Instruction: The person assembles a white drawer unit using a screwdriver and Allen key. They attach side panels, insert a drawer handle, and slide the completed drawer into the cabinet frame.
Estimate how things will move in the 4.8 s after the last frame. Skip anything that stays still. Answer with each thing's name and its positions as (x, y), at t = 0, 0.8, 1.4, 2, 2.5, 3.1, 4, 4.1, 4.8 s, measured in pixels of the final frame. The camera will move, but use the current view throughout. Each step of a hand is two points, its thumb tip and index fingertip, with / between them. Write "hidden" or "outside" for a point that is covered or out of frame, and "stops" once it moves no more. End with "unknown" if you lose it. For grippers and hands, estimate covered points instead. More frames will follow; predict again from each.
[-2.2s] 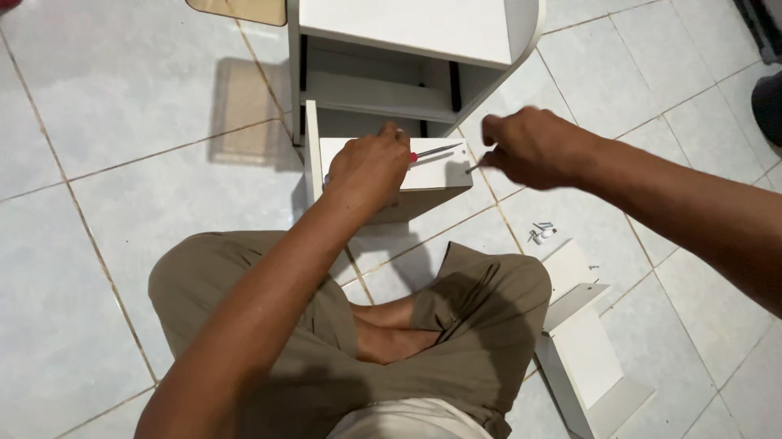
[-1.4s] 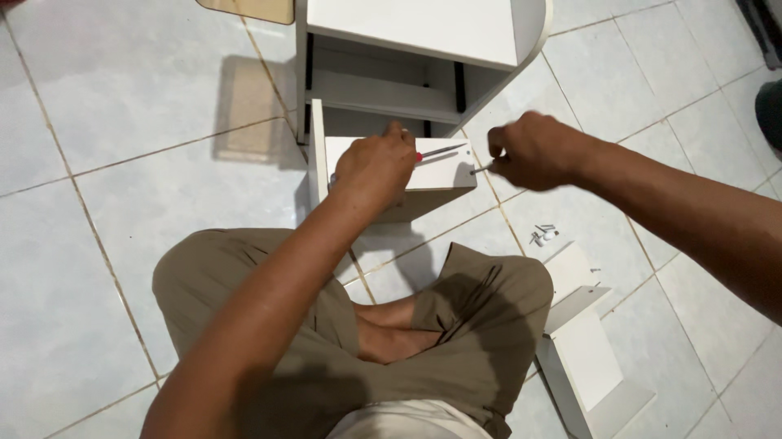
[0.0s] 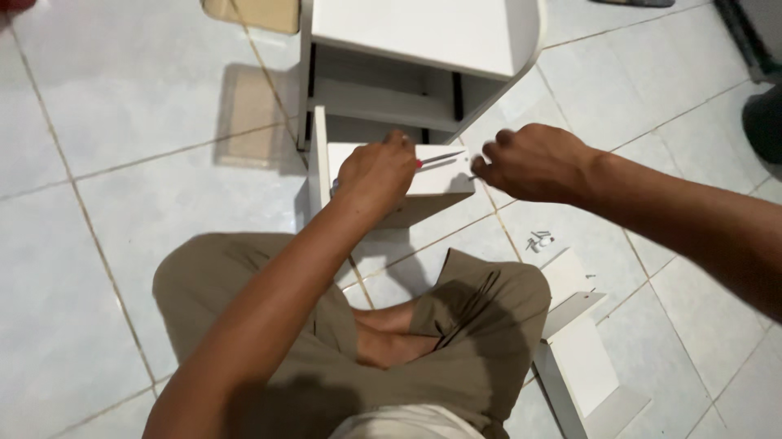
white drawer: (397, 182) (399, 182) (426, 185) (506, 200) (550, 192) (419, 210) (370, 186) (360, 190) (357, 198)
red and purple flathead screwdriver: (418, 165) (420, 164) (436, 157) (367, 260) (367, 182) (325, 193) (290, 177) (279, 179) (283, 185)
black-handled screwdriver: (483, 173) (485, 174) (634, 218) (682, 193) (582, 107) (421, 162) (554, 187) (553, 213) (523, 201)
left hand: (395, 177)/(400, 153) (391, 188)/(397, 146) (422, 217)/(421, 147) (382, 236)/(383, 199) (418, 219)/(389, 147) (363, 209)/(346, 176) (325, 191)/(299, 168) (313, 195)/(286, 174) (313, 202)/(288, 178)
right hand: (493, 170)/(485, 153) (487, 175)/(495, 177) (619, 210)/(618, 228) (666, 203)/(632, 198) (546, 152)/(565, 138) (406, 189)/(421, 179) (547, 189)/(549, 190) (550, 216)/(553, 215) (520, 207)/(522, 205)

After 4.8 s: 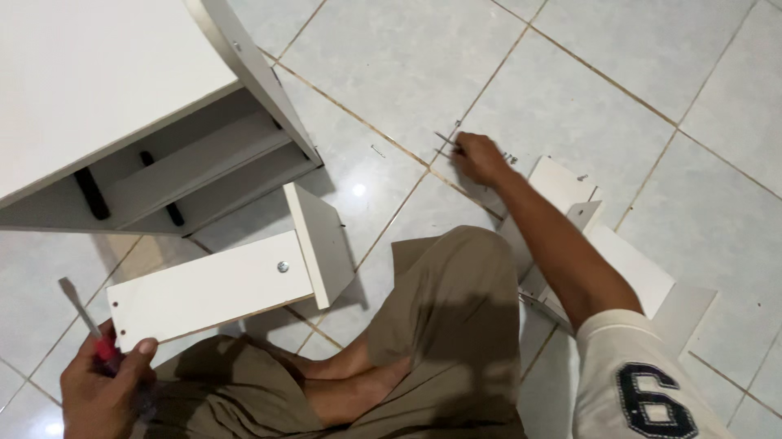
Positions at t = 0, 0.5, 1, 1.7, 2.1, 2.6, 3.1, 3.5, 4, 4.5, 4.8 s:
white drawer: (226, 287) (236, 291) (195, 305) (139, 350) (136, 354) (151, 340) (144, 342) (145, 345) (140, 348) (136, 350) (141, 345)
red and purple flathead screwdriver: (106, 350) (121, 355) (96, 353) (79, 335) (80, 317) (80, 285) (73, 286) stops
black-handled screwdriver: (456, 146) (370, 144) (271, 190) (74, 269) (68, 285) (71, 290) (76, 297) (50, 336) (75, 312) (85, 311) (57, 328)
metal screw: hidden hidden hidden hidden hidden (43, 335) (46, 339) (43, 345) (39, 353) stops
left hand: (150, 345)/(124, 326) (162, 350)/(153, 330) (130, 346)/(116, 314) (111, 375)/(80, 295) (110, 372)/(94, 288) (87, 304)/(115, 290) (81, 304)/(109, 295) (85, 300)/(104, 297) (76, 304)/(106, 301) (74, 309)/(104, 303) (80, 303)/(107, 300)
right hand: (454, 157)/(457, 152) (380, 151)/(382, 144) (254, 215)/(252, 202) (77, 287)/(81, 278) (71, 294)/(72, 287) (76, 297)/(78, 288) (84, 302)/(80, 295) (60, 337)/(46, 334) (90, 323)/(74, 308) (91, 321)/(96, 309) (78, 343)/(65, 324)

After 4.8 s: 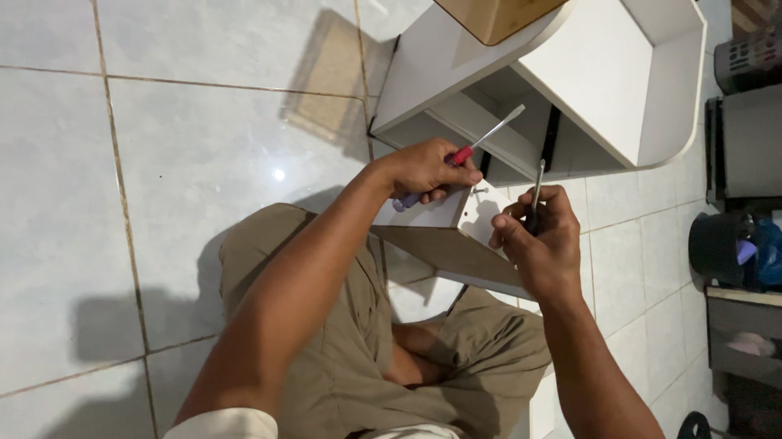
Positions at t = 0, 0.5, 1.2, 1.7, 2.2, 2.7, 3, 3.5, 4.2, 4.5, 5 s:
white drawer: (464, 238) (464, 242) (466, 241) (468, 240) (483, 246) (483, 249) (482, 255) stops
black-handled screwdriver: (533, 210) (517, 216) (507, 210) (478, 214) (674, 400) (585, 313) (546, 275) (496, 226) (487, 223) (546, 224) (562, 202)
right hand: (498, 216)/(522, 205) (480, 226)/(519, 208) (484, 214)/(505, 204) (463, 218)/(483, 208) (638, 315)/(639, 288) (555, 308)/(559, 286) (574, 296)/(583, 277) (474, 223)/(483, 214) (465, 218)/(485, 225) (536, 235)/(538, 197) (545, 204)/(574, 190)

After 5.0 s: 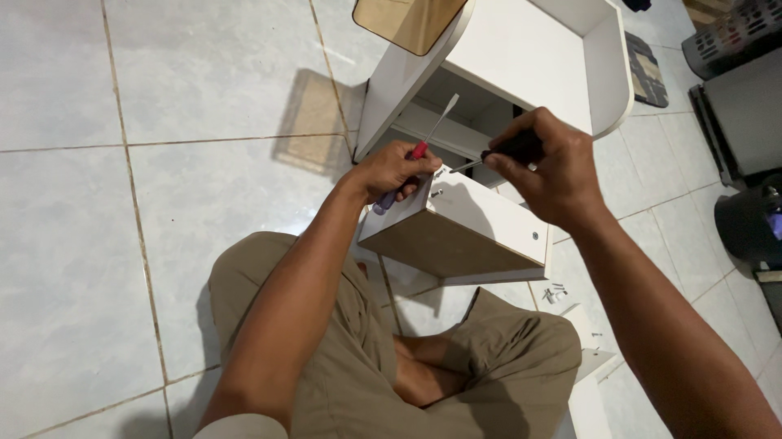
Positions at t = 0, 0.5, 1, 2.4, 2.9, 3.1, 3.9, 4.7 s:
black-handled screwdriver: (501, 152) (492, 150) (486, 149) (474, 145) (478, 148) (473, 154) (468, 157) (467, 158)
right hand: (489, 159)/(507, 139) (483, 157)/(498, 141) (479, 151)/(492, 139) (471, 149)/(480, 138) (465, 155)/(479, 133) (471, 147)/(486, 135) (482, 162)/(480, 145) (469, 158)/(479, 146)

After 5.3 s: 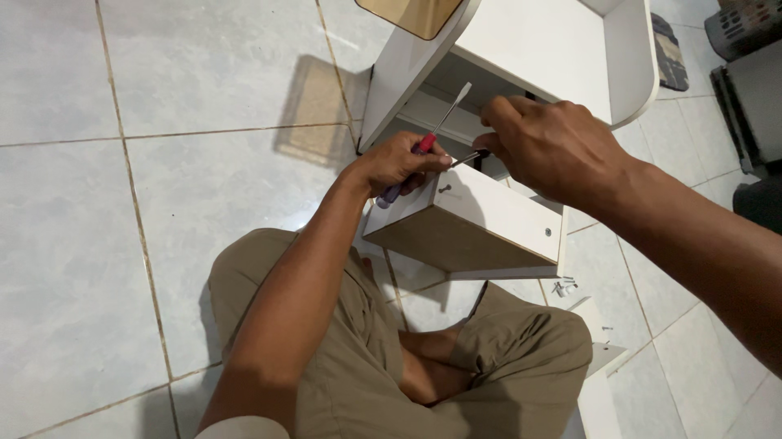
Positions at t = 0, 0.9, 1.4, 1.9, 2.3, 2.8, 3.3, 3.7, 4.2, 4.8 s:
right hand: (494, 145)/(508, 136) (485, 149)/(496, 142) (486, 138)/(504, 134) (497, 144)/(505, 132) (492, 133)/(508, 125) (489, 138)/(498, 123) (497, 136)/(504, 125) (495, 134)/(508, 120) (498, 131)/(506, 119) (494, 131)/(505, 113)

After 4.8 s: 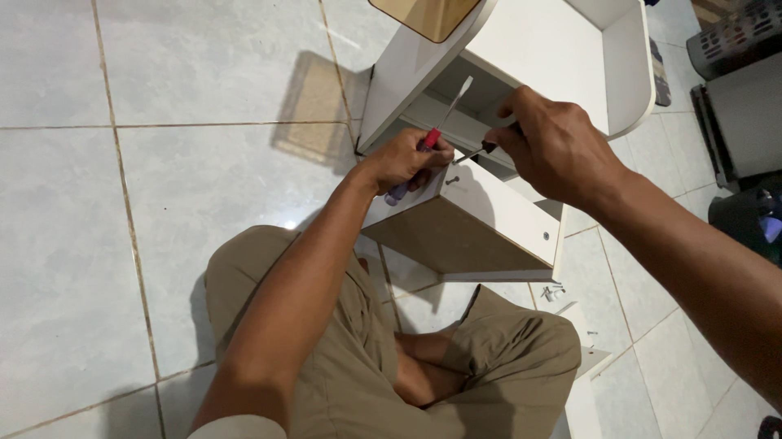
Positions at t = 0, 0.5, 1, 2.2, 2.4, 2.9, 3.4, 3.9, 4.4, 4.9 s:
red and purple flathead screwdriver: (431, 139) (432, 139) (433, 138) (433, 140) (431, 140) (432, 140) (435, 141) (437, 161) stops
black-handled screwdriver: (489, 145) (488, 147) (493, 148) (490, 149) (486, 148) (488, 150) (480, 158) (484, 154) (474, 161) (476, 163)
left hand: (453, 155)/(447, 162) (453, 156)/(447, 161) (453, 155)/(447, 160) (453, 157)/(447, 162) (453, 155)/(448, 162) (455, 156)/(449, 163) (454, 156)/(449, 163) (445, 204)/(464, 160) (452, 208)/(467, 161) (453, 207)/(464, 168)
right hand: (499, 134)/(510, 117) (496, 135)/(503, 118) (498, 143)/(496, 122) (498, 143)/(498, 123) (495, 147)/(507, 126) (499, 145)/(503, 127) (493, 159)/(480, 143) (498, 167)/(471, 154) (493, 163)/(490, 154) (482, 166)/(484, 167)

